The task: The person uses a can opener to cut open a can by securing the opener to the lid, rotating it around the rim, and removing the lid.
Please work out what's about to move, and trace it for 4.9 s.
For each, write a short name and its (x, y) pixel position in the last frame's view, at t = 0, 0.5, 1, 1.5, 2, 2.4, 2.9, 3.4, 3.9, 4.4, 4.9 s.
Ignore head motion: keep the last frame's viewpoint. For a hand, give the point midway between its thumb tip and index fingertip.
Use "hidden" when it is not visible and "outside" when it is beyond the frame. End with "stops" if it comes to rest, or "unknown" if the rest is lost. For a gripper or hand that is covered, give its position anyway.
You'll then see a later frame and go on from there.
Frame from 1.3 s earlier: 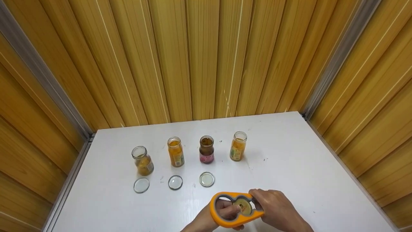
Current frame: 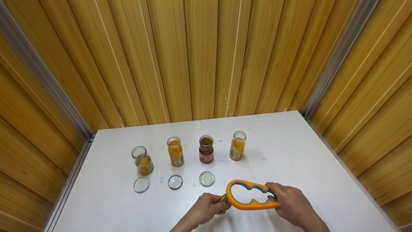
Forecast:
orange and gray jar opener: (254, 195) (266, 185) (277, 175) (282, 172) (282, 172) (283, 172) (284, 173) (283, 173) (284, 170) (283, 166) (284, 164)
gold metal jar lid: (226, 202) (222, 190) (230, 180) (238, 177) stops
left hand: (231, 207) (228, 198) (233, 188) (239, 183) (240, 184) (241, 182) (240, 180) (242, 180) (240, 181) (230, 183) (210, 184)
right hand: (270, 196) (284, 190) (299, 184) (304, 182) (304, 182) (305, 183) (305, 184) (305, 184) (304, 182) (299, 179) (300, 176)

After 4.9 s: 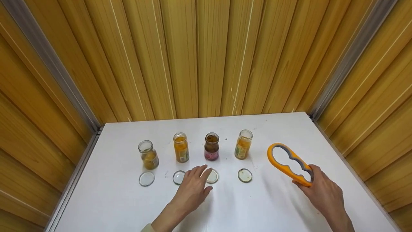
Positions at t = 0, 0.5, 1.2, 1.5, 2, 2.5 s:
left hand: (215, 181) (185, 180) (142, 184) (133, 187) (129, 192) unknown

